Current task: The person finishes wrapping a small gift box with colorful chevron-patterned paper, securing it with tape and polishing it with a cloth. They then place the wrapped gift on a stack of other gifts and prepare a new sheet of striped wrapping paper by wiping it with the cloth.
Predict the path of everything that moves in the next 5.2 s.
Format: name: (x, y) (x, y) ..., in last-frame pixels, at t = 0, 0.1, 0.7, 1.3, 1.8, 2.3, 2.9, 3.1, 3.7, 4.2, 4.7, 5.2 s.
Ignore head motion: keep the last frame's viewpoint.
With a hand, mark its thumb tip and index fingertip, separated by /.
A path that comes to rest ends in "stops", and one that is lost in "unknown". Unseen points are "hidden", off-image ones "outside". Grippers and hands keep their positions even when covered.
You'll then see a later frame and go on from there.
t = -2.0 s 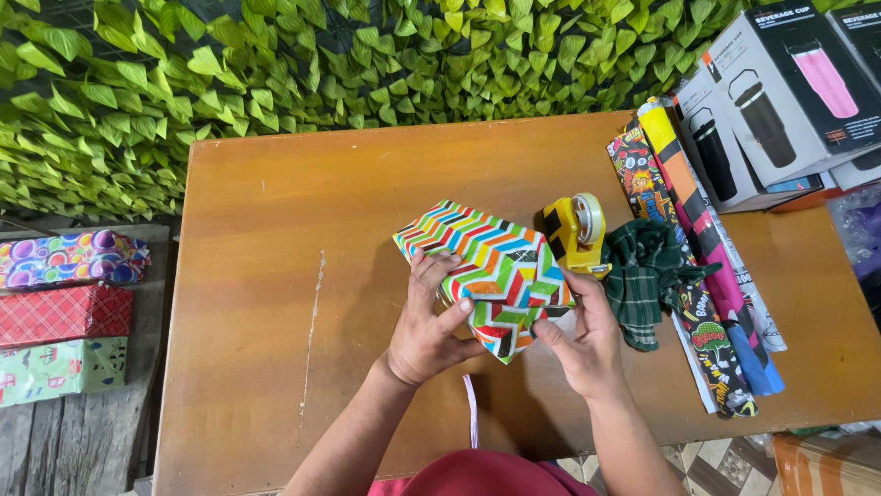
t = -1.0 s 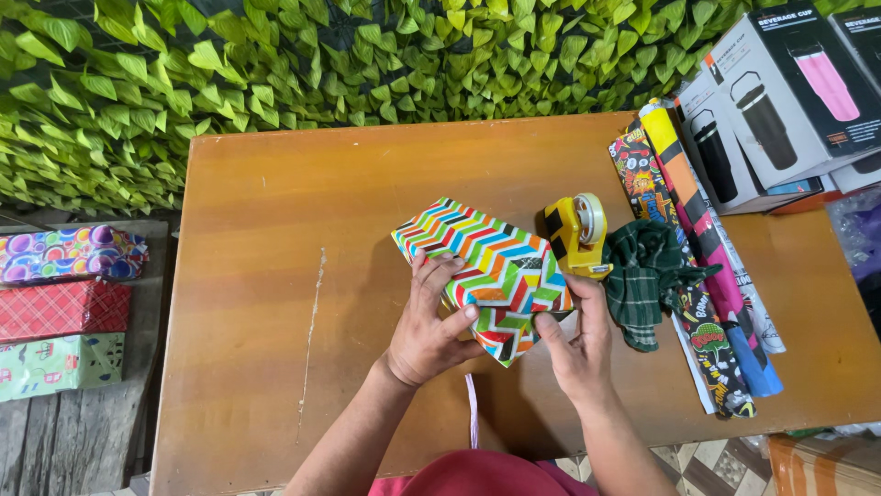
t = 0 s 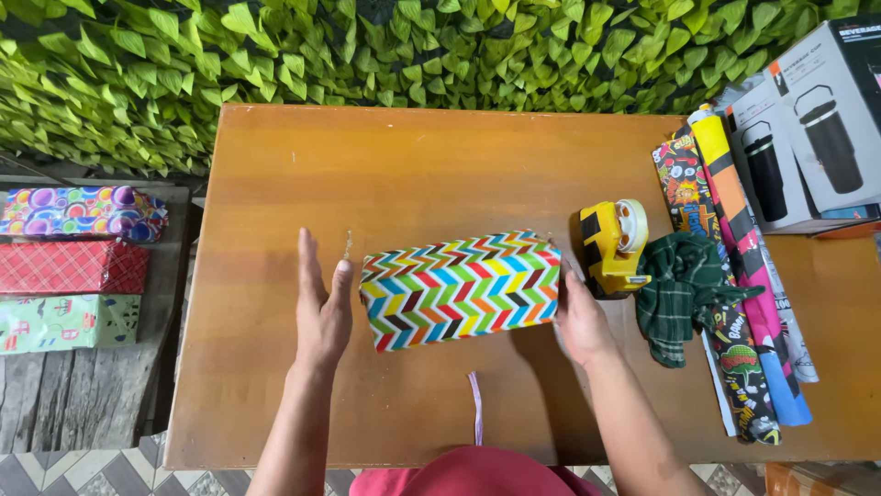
chevron-wrapped gift box: (461, 289) (459, 285) (456, 277) (462, 295) (448, 361) (448, 363) (462, 355) (470, 341) (469, 336) (463, 332) (450, 329) (462, 326)
left hand: (357, 266)/(318, 229) (348, 263)/(344, 240) (361, 290)/(348, 227) (380, 287)/(374, 243) (403, 344)/(416, 286) (433, 345)/(423, 290) (380, 331)/(369, 290) (389, 354)/(378, 299) (436, 344)/(425, 288) (419, 345)/(400, 291) (392, 368)/(390, 307) (437, 346)/(432, 270)
right hand: (574, 271)/(546, 252) (567, 268)/(536, 255) (565, 267)/(556, 247) (555, 284)/(541, 250) (449, 345)/(458, 301) (448, 347)/(454, 296) (549, 339)/(554, 303) (551, 368)/(561, 327) (484, 359)/(505, 301) (442, 363)/(471, 310) (434, 349)/(437, 306) (541, 341)/(573, 306)

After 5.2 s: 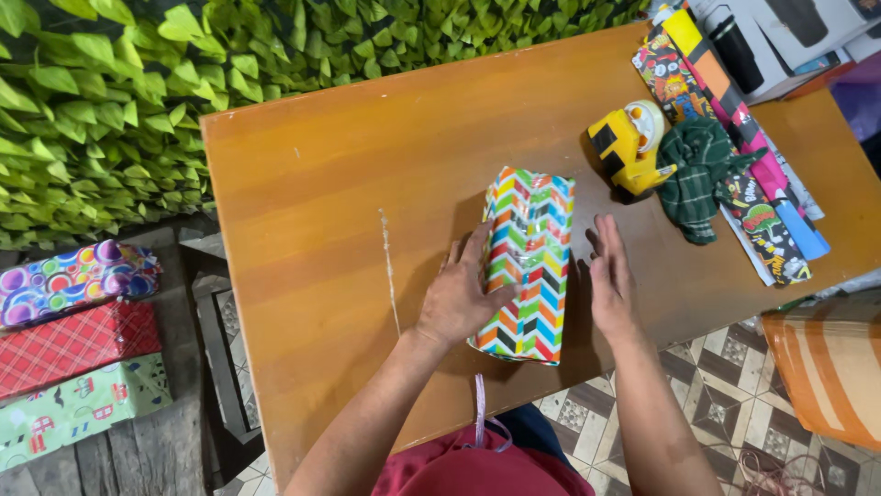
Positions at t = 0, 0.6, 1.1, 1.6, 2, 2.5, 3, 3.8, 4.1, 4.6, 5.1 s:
chevron-wrapped gift box: (526, 265) (561, 233) (575, 279) (550, 287) (522, 263) (531, 279) (458, 251) (442, 247) (442, 245) (503, 237) (523, 284)
green plaid cloth: (701, 172) (714, 182) (628, 203) (626, 189) (591, 301) (593, 298) (576, 293) (571, 284) (570, 290) (586, 279) (593, 285)
left hand: (509, 291)/(480, 223) (596, 270)/(558, 197) (574, 274)/(543, 222) (545, 305)/(515, 239) (490, 274)/(500, 233) (486, 287)/(518, 264) (451, 269)/(411, 240) (426, 271)/(399, 256) (419, 270)/(410, 242) (451, 269)/(489, 238) (469, 311)/(498, 271)
right hand: (595, 258)/(611, 220) (690, 206)/(700, 181) (601, 271)/(601, 242) (606, 176)/(614, 155) (578, 328)/(581, 284) (588, 327)/(577, 291) (566, 320)/(563, 286) (562, 289)/(561, 272) (552, 301)/(561, 291) (574, 274)/(566, 237) (590, 253)/(561, 238)

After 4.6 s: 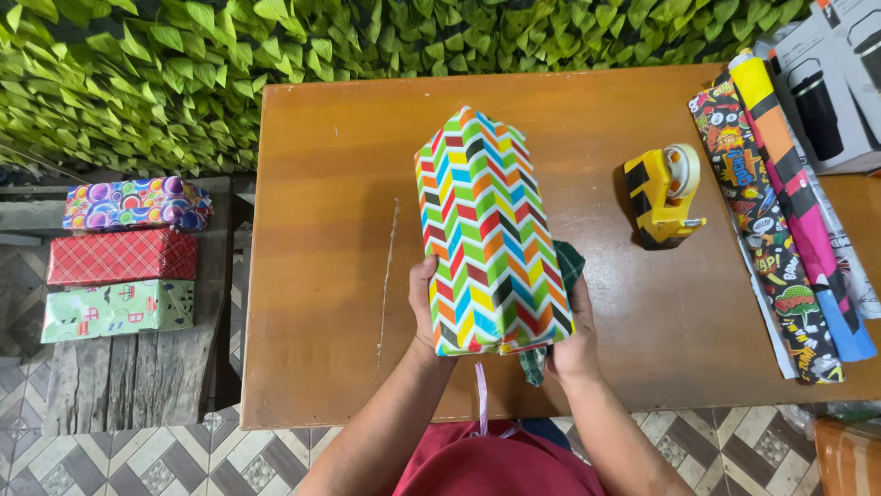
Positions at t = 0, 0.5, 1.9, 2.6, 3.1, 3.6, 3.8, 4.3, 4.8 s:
chevron-wrapped gift box: (490, 237) (497, 290) (578, 280) (508, 253) (503, 233) (488, 238) (485, 239) (461, 263) (428, 246)
green plaid cloth: (562, 296) (570, 303) (676, 227) (590, 244) (561, 253) (583, 237) (564, 227) (604, 248) (564, 277)
left hand: (428, 255)/(476, 235) (433, 297)/(477, 269) (554, 343)/(592, 282) (432, 258)/(396, 231) (483, 310)/(450, 253) (476, 312)/(428, 260) (475, 315)/(423, 262) (399, 302)/(392, 228) (366, 299)/(376, 264)
right hand: (553, 289)/(556, 252) (573, 273)/(553, 253) (687, 228)/(691, 214) (572, 242)/(592, 219) (530, 262)/(558, 241) (503, 244)/(519, 212) (479, 273)/(486, 242) (607, 235)/(583, 214) (559, 269)/(593, 229)

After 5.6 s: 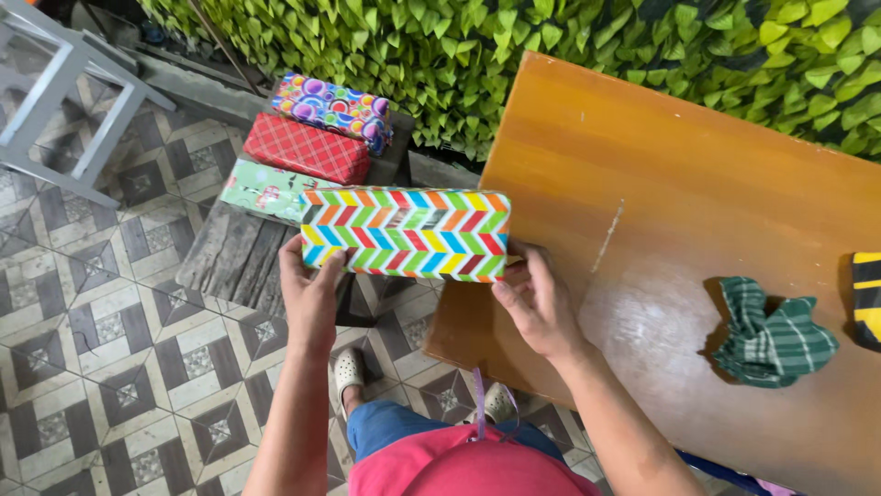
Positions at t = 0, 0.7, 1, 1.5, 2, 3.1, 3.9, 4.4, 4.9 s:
chevron-wrapped gift box: (405, 234) (304, 255) (308, 255) (275, 260) (246, 258) stops
green plaid cloth: (771, 339) (771, 339) (771, 339) (771, 339) (771, 339) (771, 339) outside outside outside
left hand: (339, 255)/(314, 233) (221, 253)/(192, 234) (237, 262)/(201, 236) (255, 248)/(235, 215) (410, 290)/(414, 257) (812, 446)/(842, 435) (876, 458)/outside outside outside
right hand: (494, 285)/(510, 242) (316, 294)/(349, 269) (318, 300)/(347, 266) (314, 304)/(339, 261) (404, 337)/(423, 301) outside outside outside outside

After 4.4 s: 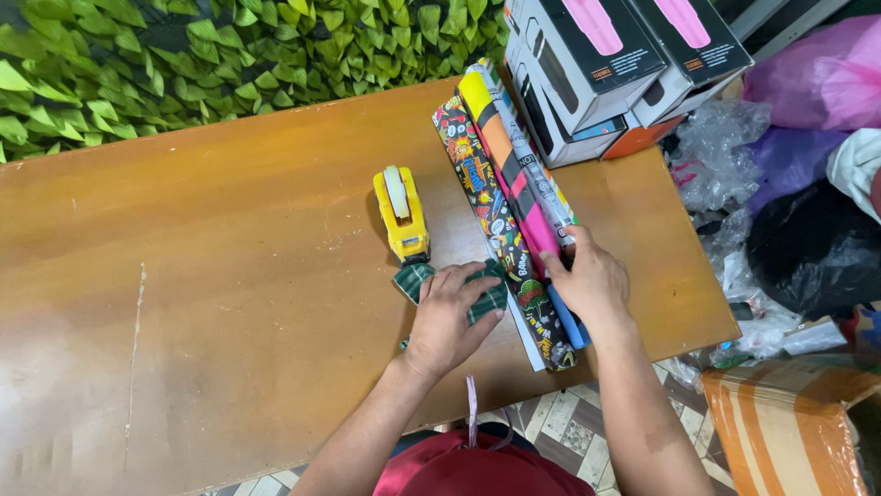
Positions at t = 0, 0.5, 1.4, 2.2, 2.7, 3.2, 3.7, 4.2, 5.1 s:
green plaid cloth: (454, 289) (459, 299) (525, 301) stops
rainbow black-striped wrapping paper: (523, 204) (519, 172) (167, 309) (194, 282) (186, 283) (148, 295) (145, 290) (124, 295) (124, 294)
left hand: (497, 317)/(494, 284) (465, 328)/(462, 289) (111, 338)/(154, 304) (136, 351)/(145, 321) (90, 340)/(145, 320) outside/(58, 336) (45, 355)/(33, 341) (10, 374)/outside outside
right hand: (544, 258)/(568, 236) (542, 251)/(557, 239) (253, 306)/(252, 293) (316, 296)/(315, 250) (255, 340)/(246, 298) (259, 339)/(253, 296) (263, 325)/(259, 290) (264, 319)/(262, 279) (159, 361)/(142, 318)

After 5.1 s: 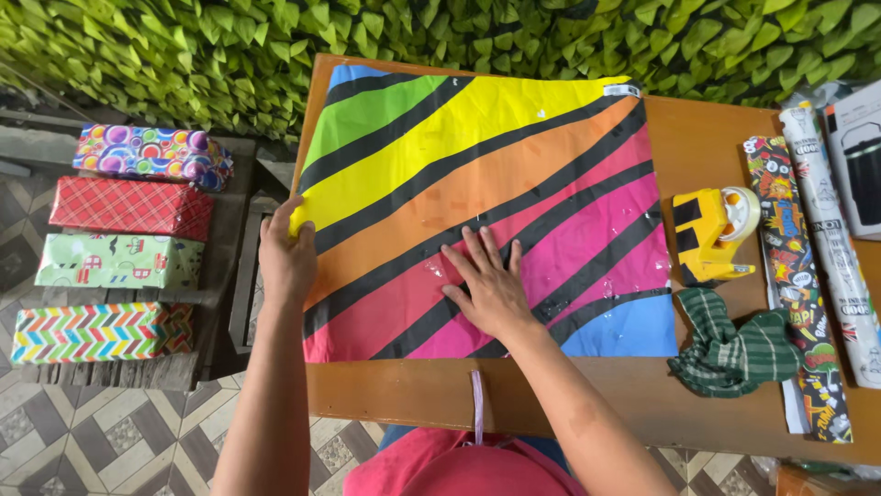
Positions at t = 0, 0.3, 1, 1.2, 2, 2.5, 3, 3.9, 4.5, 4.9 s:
green plaid cloth: (730, 347) (730, 347) (730, 347) (730, 347) (730, 347) (730, 347) (730, 347) (618, 315) (638, 342) (545, 320)
rainbow black-striped wrapping paper: (482, 220) (484, 216) (476, 224) (481, 222) (498, 232) (548, 241) stops
yellow tape dispenser: (713, 234) (713, 234) (713, 234) (713, 234) (713, 234) (717, 234) (685, 206) (700, 199) stops
left hand: (311, 232)/(297, 200) (321, 236)/(311, 206) (327, 181)/(316, 129) (320, 201)/(295, 137) (589, 327)/(590, 278) (636, 354)/(644, 298) (653, 378)/(663, 322) (574, 329)/(595, 284) (574, 330)/(581, 292) (562, 321)/(569, 283)
right hand: (447, 288)/(450, 243) (448, 287)/(453, 244) (453, 298)/(456, 253) (451, 297)/(456, 252) (670, 280)/(732, 278) (718, 268)/(751, 264) (683, 240)/(722, 236) (658, 347)/(679, 311) (674, 380)/(688, 344) (602, 362)/(594, 317)

